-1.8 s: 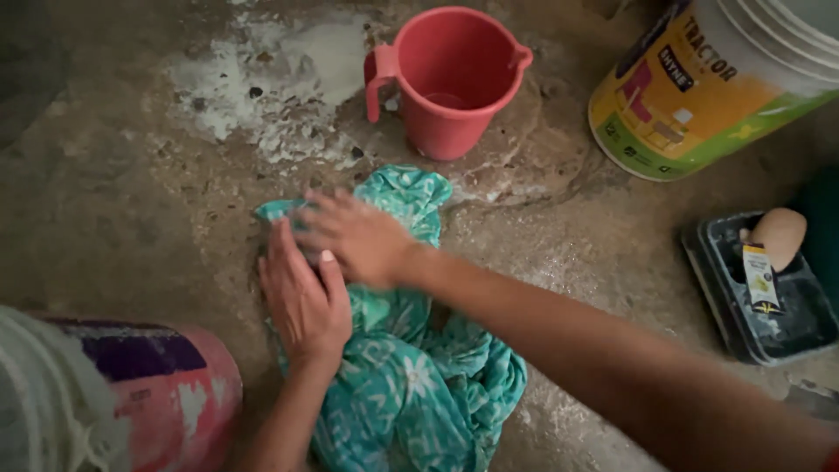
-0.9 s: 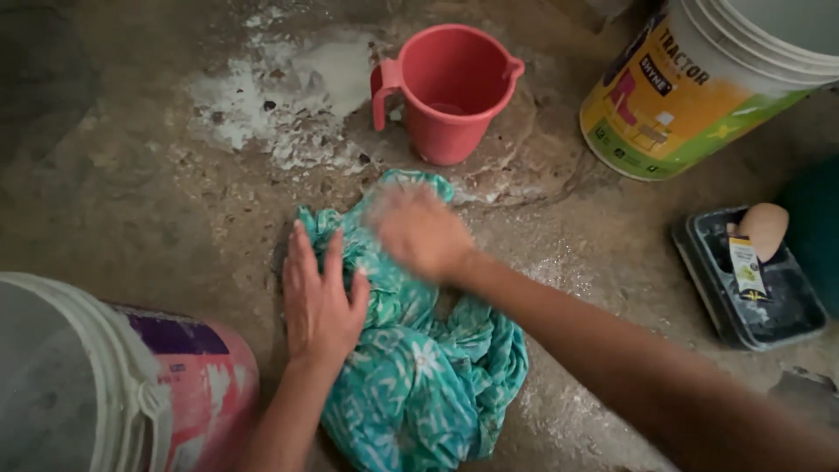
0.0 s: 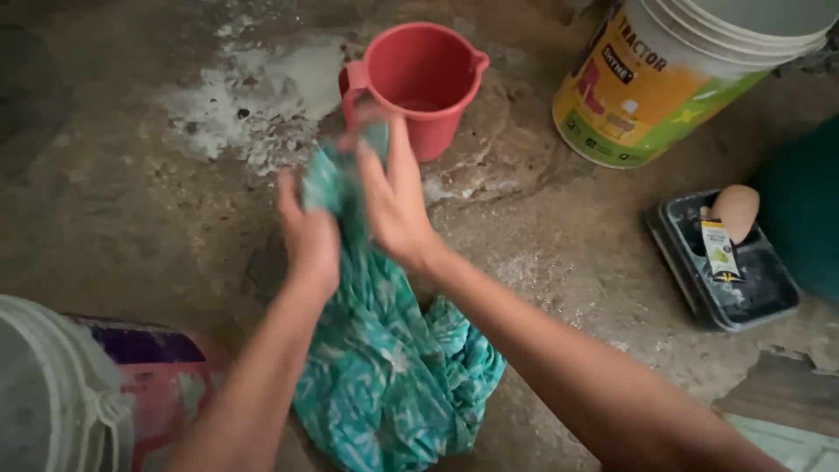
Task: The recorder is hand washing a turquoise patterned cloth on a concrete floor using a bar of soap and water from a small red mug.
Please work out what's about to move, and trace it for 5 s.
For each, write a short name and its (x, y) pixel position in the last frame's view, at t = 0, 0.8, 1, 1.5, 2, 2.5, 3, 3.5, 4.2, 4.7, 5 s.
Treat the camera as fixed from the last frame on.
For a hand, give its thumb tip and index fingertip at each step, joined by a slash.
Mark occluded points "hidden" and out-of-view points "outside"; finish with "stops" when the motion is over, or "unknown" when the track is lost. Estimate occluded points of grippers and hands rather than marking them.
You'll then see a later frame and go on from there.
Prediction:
turquoise patterned cloth: (387, 334) (375, 347) (377, 348) (384, 342) (382, 322) (370, 298) (367, 310) (363, 312) (373, 314) (370, 323) (357, 325)
pale blue soap bar: hidden hidden hidden hidden hidden hidden (319, 248) (351, 239) (396, 227) (416, 235) (428, 239)
left hand: (320, 186)/(308, 165) (298, 231)/(278, 208) (295, 199)/(285, 174) (312, 221)/(282, 211) (296, 170)/(279, 170) (250, 91)/(280, 81) (293, 212)/(288, 200) (290, 205)/(288, 195) (349, 219)/(330, 183) (331, 246)/(320, 254) (268, 178)/(248, 166)
right hand: (361, 145)/(356, 117) (312, 251)/(312, 225) (323, 291)/(315, 257) (345, 274)/(324, 234) (312, 153)/(302, 90) (260, 144)/(262, 97) (324, 264)/(300, 227) (321, 261)/(299, 215) (387, 221)/(388, 211) (414, 225)/(420, 214) (418, 229)/(421, 219)

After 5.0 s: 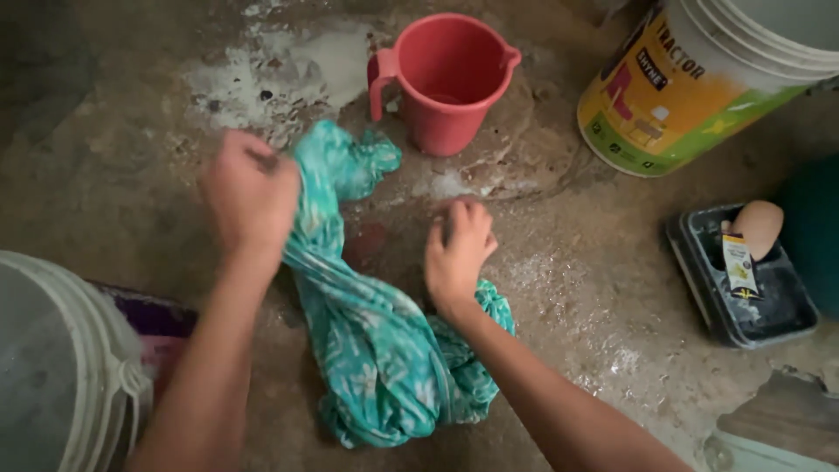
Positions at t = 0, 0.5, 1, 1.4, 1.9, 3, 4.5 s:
turquoise patterned cloth: (371, 315) (389, 336) (380, 323) (381, 347) (381, 362) (374, 353) (386, 331)
pale blue soap bar: (449, 233) (470, 242) (447, 242) stops
left hand: (292, 160)/(273, 146) (370, 219)/(345, 205) (301, 195)/(286, 193) (310, 224)/(310, 237) (326, 233)/(326, 250) (299, 211)/(299, 214) (323, 204)/(297, 182)
right hand: (438, 222)/(440, 212) (415, 227)/(412, 216) (346, 187)/(358, 185) (321, 199)/(335, 203) (363, 245)/(348, 250) (303, 194)/(313, 193) (329, 194)/(329, 174)

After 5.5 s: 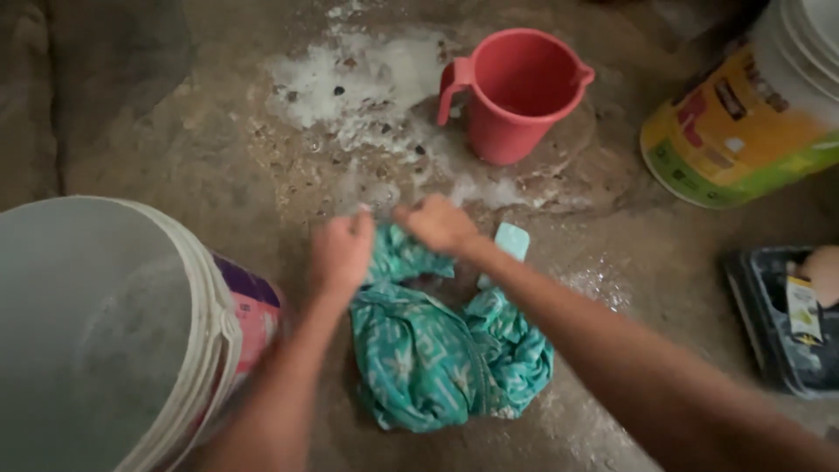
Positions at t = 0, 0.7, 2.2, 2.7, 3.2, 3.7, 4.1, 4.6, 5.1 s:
turquoise patterned cloth: (433, 334) (441, 323) (437, 331) (435, 347) (436, 341) (444, 345) (435, 342) (422, 336) (424, 289)
left hand: (372, 213)/(367, 230) (391, 177)/(381, 177) (417, 214)/(407, 228) (385, 194)/(375, 200) (395, 188)/(389, 199) (398, 243)/(390, 244) (391, 235)/(382, 239) (393, 189)/(374, 205) (424, 308)/(436, 301)
right hand: (400, 212)/(418, 228) (433, 188)/(430, 177) (438, 226)/(431, 234) (388, 193)/(394, 185) (400, 192)/(402, 191) (403, 226)/(418, 250) (391, 209)/(411, 231) (398, 287)/(387, 221) (429, 107)/(404, 125)

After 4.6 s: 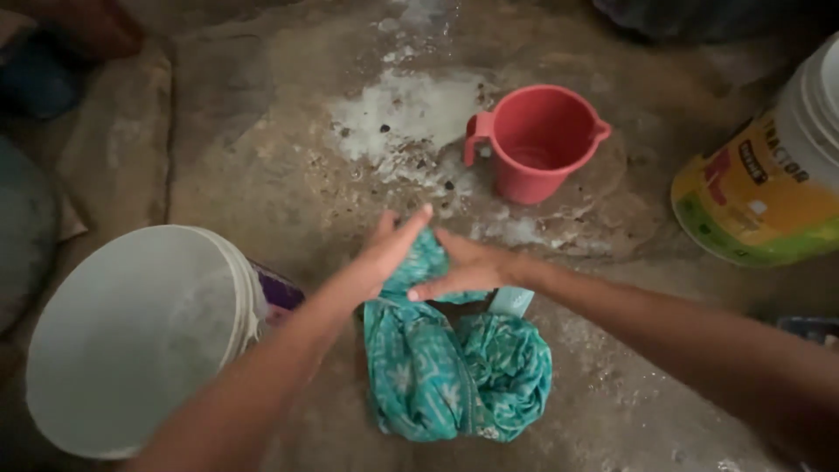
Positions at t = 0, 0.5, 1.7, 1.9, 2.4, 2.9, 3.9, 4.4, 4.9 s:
turquoise patterned cloth: (439, 344) (438, 302) (472, 306) (472, 298) (480, 314) (463, 276) (498, 322) (484, 301) (501, 301)
left hand: (424, 214)/(410, 225) (442, 319)/(455, 314) (417, 259)/(414, 260) (449, 240)/(433, 236) (454, 247)/(444, 254) (422, 223)/(410, 218) (465, 266)/(459, 267) (441, 235)/(436, 253) (342, 181)/(295, 173)
right hand: (418, 299)/(418, 241) (442, 158)/(422, 171) (469, 237)/(458, 213) (451, 257)/(448, 229) (454, 255)/(461, 249) (441, 202)/(443, 193) (484, 278)/(480, 270) (470, 229)/(486, 239) (523, 259)/(519, 248)

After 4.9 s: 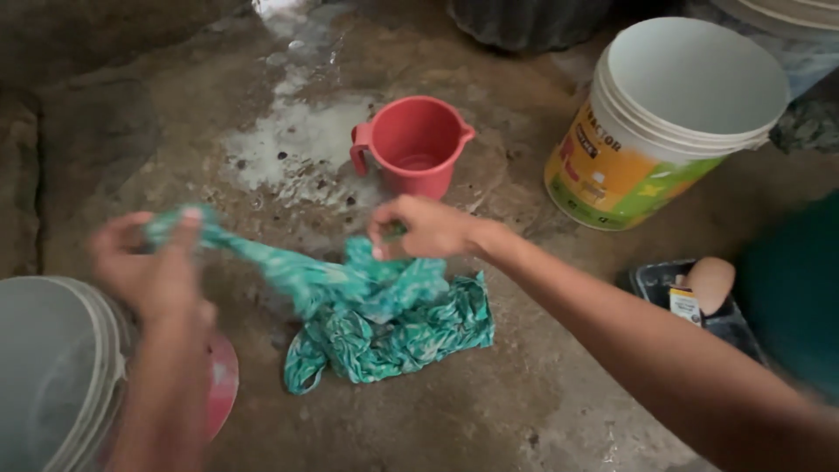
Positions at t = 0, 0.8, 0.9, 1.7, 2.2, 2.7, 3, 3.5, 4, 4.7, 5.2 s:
turquoise patterned cloth: (371, 304) (378, 261) (366, 260) (360, 263) (393, 286) stops
left hand: (192, 218)/(138, 217) (291, 228)/(275, 208) (265, 233)/(247, 198) (320, 300)/(314, 261) (351, 241)/(340, 214) (366, 283)/(362, 249) (375, 283)/(372, 251) (377, 283)/(371, 252) (439, 288)/(425, 248) (439, 289)/(423, 254) (420, 273)/(409, 266)
right hand: (381, 262)/(379, 252) (342, 128)/(359, 112) (352, 165)/(374, 139) (376, 325)/(352, 282) (373, 267)/(359, 244) (440, 270)/(440, 238) (427, 266)/(432, 225) (446, 239)/(449, 211) (436, 283)/(430, 242) (439, 289)/(433, 258) (416, 258)/(419, 258)

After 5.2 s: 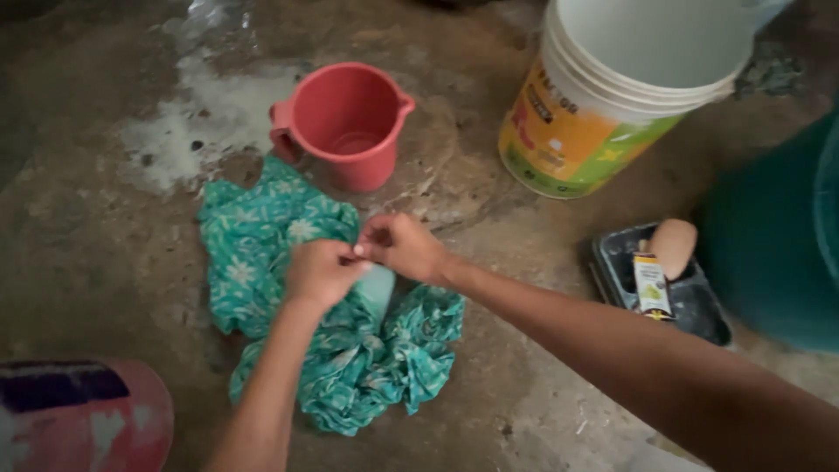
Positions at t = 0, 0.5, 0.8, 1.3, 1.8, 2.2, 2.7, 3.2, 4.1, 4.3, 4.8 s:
turquoise patterned cloth: (328, 308) (291, 292) (260, 301) (261, 306) (297, 308) (296, 307) (290, 302) (297, 306) (305, 315) (321, 312) (318, 330)
pale blue soap bar: (375, 288) (308, 227) (232, 267) (229, 263) (227, 259) (226, 256) (225, 264) (223, 272) (413, 219) stops
left hand: (367, 267)/(355, 260) (283, 280)/(272, 254) (248, 304)/(213, 277) (249, 305)/(215, 281) (290, 297)/(284, 297) (301, 314)/(302, 326) (286, 306)/(268, 298) (285, 302)/(263, 295) (255, 270)/(257, 281) (251, 279)/(225, 267) (260, 255)/(266, 270)
right hand: (359, 254)/(364, 252) (309, 245)/(305, 217) (226, 280)/(233, 250) (253, 306)/(224, 277) (280, 258)/(291, 243) (229, 269)/(225, 240) (239, 214)/(251, 196) (233, 286)/(212, 259) (251, 208)/(251, 185) (284, 275)/(271, 248) (275, 257)/(283, 250)

